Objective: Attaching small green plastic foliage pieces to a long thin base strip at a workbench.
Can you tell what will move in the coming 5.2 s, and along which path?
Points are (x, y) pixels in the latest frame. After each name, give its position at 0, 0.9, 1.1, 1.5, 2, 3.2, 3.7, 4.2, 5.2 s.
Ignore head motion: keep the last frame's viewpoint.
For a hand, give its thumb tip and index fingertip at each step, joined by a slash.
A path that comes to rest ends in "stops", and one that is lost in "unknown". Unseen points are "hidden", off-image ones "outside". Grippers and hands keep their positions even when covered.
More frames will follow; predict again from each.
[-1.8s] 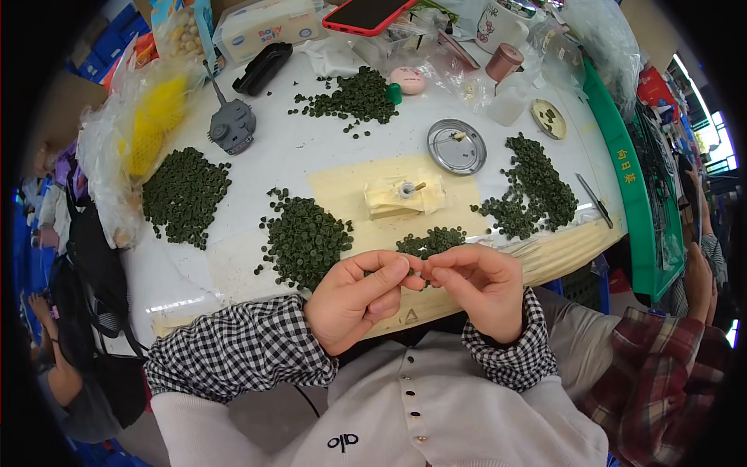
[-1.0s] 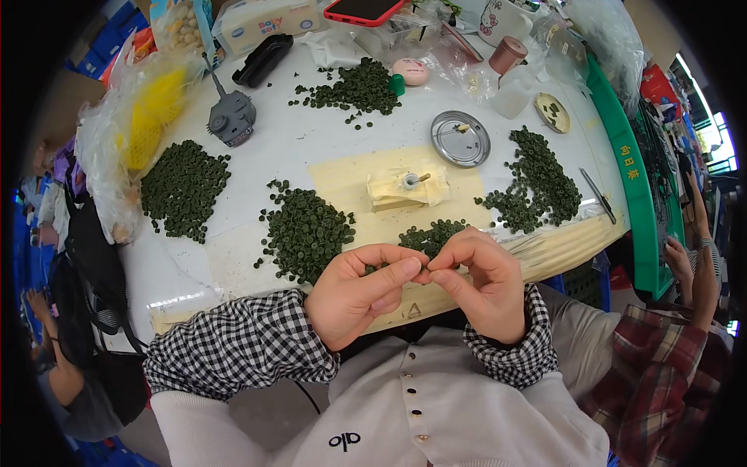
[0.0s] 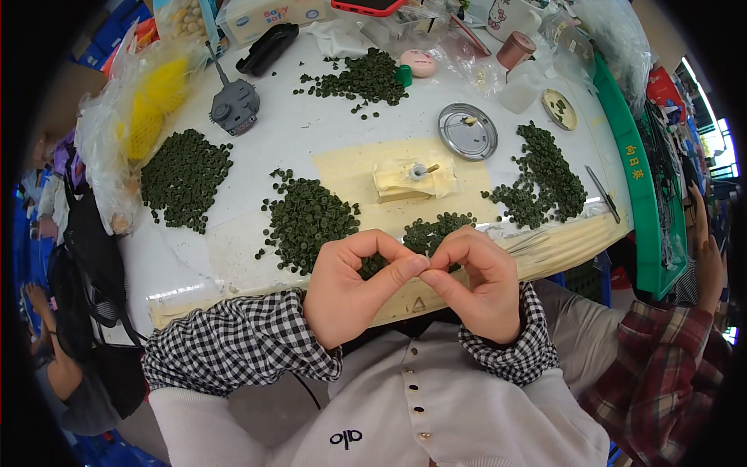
handful of green plastic pieces: (372, 265) (382, 268) (381, 266) (381, 264) (377, 267) (378, 270) (377, 275) (360, 281) (325, 293)
left hand: (419, 264)/(414, 269) (421, 270)/(431, 269) (419, 264)/(431, 265) (416, 263)/(430, 267) (421, 264)/(432, 269) (418, 271)/(424, 270) (417, 275)/(420, 270) (329, 228)/(334, 235) (307, 259)/(330, 252)
right hand: (428, 276)/(436, 266) (445, 274)/(446, 260) (441, 272)/(442, 259) (440, 263)/(440, 252) (431, 270)/(442, 257) (437, 273)/(435, 262) (440, 275)/(437, 267) (486, 255)/(485, 243) (437, 285)/(438, 271)

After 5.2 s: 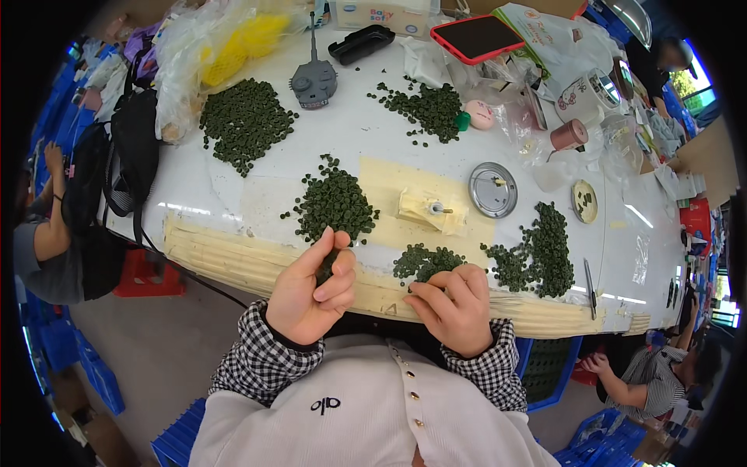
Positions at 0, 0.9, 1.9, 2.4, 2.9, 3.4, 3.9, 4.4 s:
handful of green plastic pieces: (327, 266) (363, 294) (350, 301) (323, 320) (324, 322) hidden hidden hidden
left hand: (324, 234)/(345, 237) (371, 261)/(391, 277) (361, 268)/(381, 272) (336, 279)/(354, 283) (343, 287)/(360, 281) (340, 291)/(352, 282) (357, 280)/(371, 283) (366, 288)/(382, 275)
right hand: (416, 299)/(421, 288) (423, 299)/(436, 298) (433, 288)/(441, 284) (406, 287)/(416, 282) (416, 293)/(423, 288) (404, 305)/(413, 305) (435, 289)/(442, 284) (419, 295)/(417, 282)

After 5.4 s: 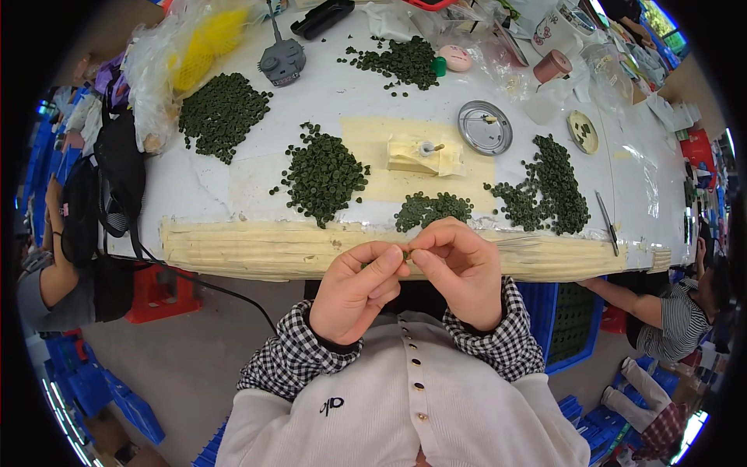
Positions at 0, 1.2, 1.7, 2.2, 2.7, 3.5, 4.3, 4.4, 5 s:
small green plastic wheel piece: (406, 255) (414, 266) (414, 272) (412, 265) (379, 231) hidden hidden hidden hidden
handful of green plastic pieces: hidden (375, 264) (367, 275) (363, 274) (355, 268) (343, 258) (360, 279) (358, 284) hidden
left hand: (389, 251)/(406, 250) (399, 261)/(411, 260) (402, 273)/(411, 275) (400, 269)/(407, 264) (365, 237)/(375, 234) (336, 223)/(357, 225) (376, 242)/(395, 225) (377, 241)/(394, 229) (379, 244)/(395, 236)
right hand: (419, 257)/(416, 246) (421, 271)/(425, 262) (421, 278)/(425, 266) (424, 269)/(425, 261) (428, 242)/(432, 232) (430, 223)/(430, 217) (441, 229)/(444, 220) (441, 230)/(444, 219) (433, 245)/(435, 232)

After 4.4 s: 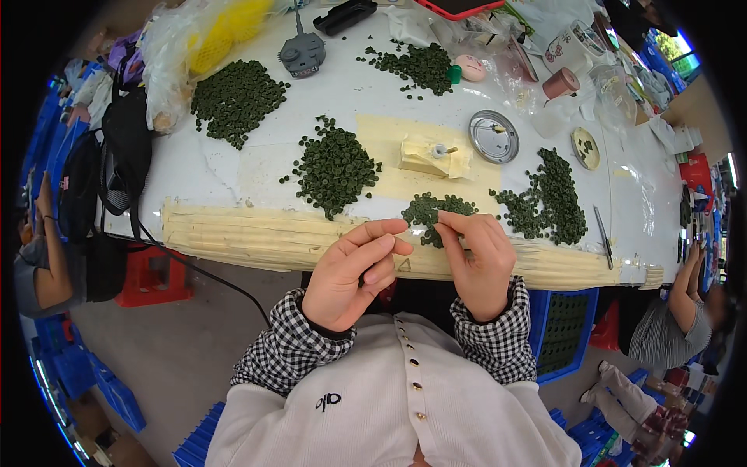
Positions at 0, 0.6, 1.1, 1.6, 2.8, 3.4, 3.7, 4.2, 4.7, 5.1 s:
small green plastic wheel piece: hidden hidden (402, 241) (407, 244) (421, 268) (417, 252) (415, 249) (420, 260) (424, 268) (424, 256)
handful of green plastic pieces: (363, 278) hidden hidden hidden (376, 265) (368, 257) (369, 254) (378, 255) stops
left hand: (385, 236)/(402, 226) (387, 239)/(402, 233) (389, 242)/(408, 233) (392, 242)/(409, 234) (406, 274)/(414, 264) (400, 256)/(413, 244) (401, 251)/(409, 241) (409, 266)/(412, 255) (416, 273)/(418, 264) (415, 260)/(419, 256)
right hand: (447, 231)/(450, 220) (438, 245)/(441, 232) (435, 247)/(435, 233) (430, 257)/(429, 244) (426, 271)/(433, 262) (424, 257)/(429, 244) (425, 250)/(429, 241) (424, 263)/(432, 252) (432, 268)/(437, 255) (433, 263)/(439, 250)

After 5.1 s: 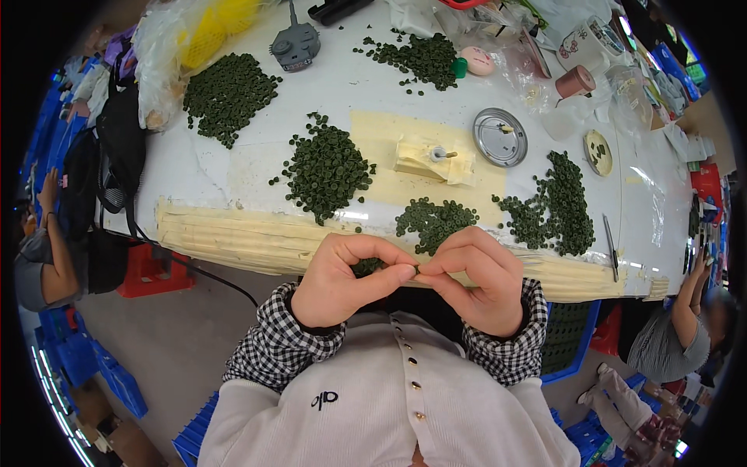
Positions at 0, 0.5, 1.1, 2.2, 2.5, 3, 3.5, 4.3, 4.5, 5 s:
handful of green plastic pieces: (368, 267) (357, 265) (315, 230) (316, 233) (330, 240) (340, 254) (346, 249) (357, 242) stops
left hand: (407, 272)/(412, 267) (397, 264)/(400, 258) (318, 200)/(331, 204) (320, 193)/(349, 183) (339, 205)/(373, 189) (356, 212)/(380, 207) (375, 230)/(391, 213) (381, 244)/(392, 225) (382, 245)/(393, 223) (389, 247)/(395, 228)
right hand: (426, 276)/(431, 264) (420, 264)/(419, 253) (445, 232)/(450, 220) (437, 230)/(438, 222) (441, 231)/(438, 220) (442, 232)/(439, 221) (431, 233)/(428, 217) (417, 251)/(413, 237) (415, 251)/(417, 235) (418, 244)/(415, 229)

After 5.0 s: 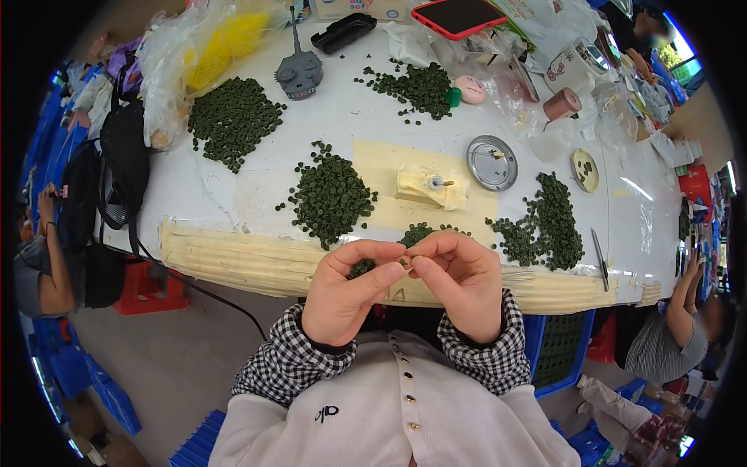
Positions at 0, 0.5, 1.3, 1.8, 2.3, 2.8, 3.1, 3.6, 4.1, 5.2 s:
small green plastic wheel piece: (404, 263) (404, 262) (410, 278) (409, 269) (408, 265) (356, 216) hidden hidden hidden hidden
handful of green plastic pieces: (361, 269) (359, 269) (368, 273) (364, 277) (364, 278) (339, 257) (324, 244) (362, 279) (362, 294) hidden
left hand: (392, 269)/(398, 252) (394, 271)/(393, 257) (402, 280)/(404, 272) (400, 277)/(408, 271) (398, 271)/(406, 264) (342, 220)/(359, 222) (318, 212)/(337, 209) (362, 239)/(386, 240) (379, 253)/(397, 247) (392, 263)/(409, 250)
right hand: (418, 266)/(416, 253) (415, 267)/(417, 257) (418, 283)/(421, 273) (423, 274)/(423, 268) (419, 269)/(421, 258) (447, 247)/(451, 238) (409, 261)/(415, 255) (427, 253)/(426, 244) (425, 259)/(430, 251) (426, 266)/(422, 256)

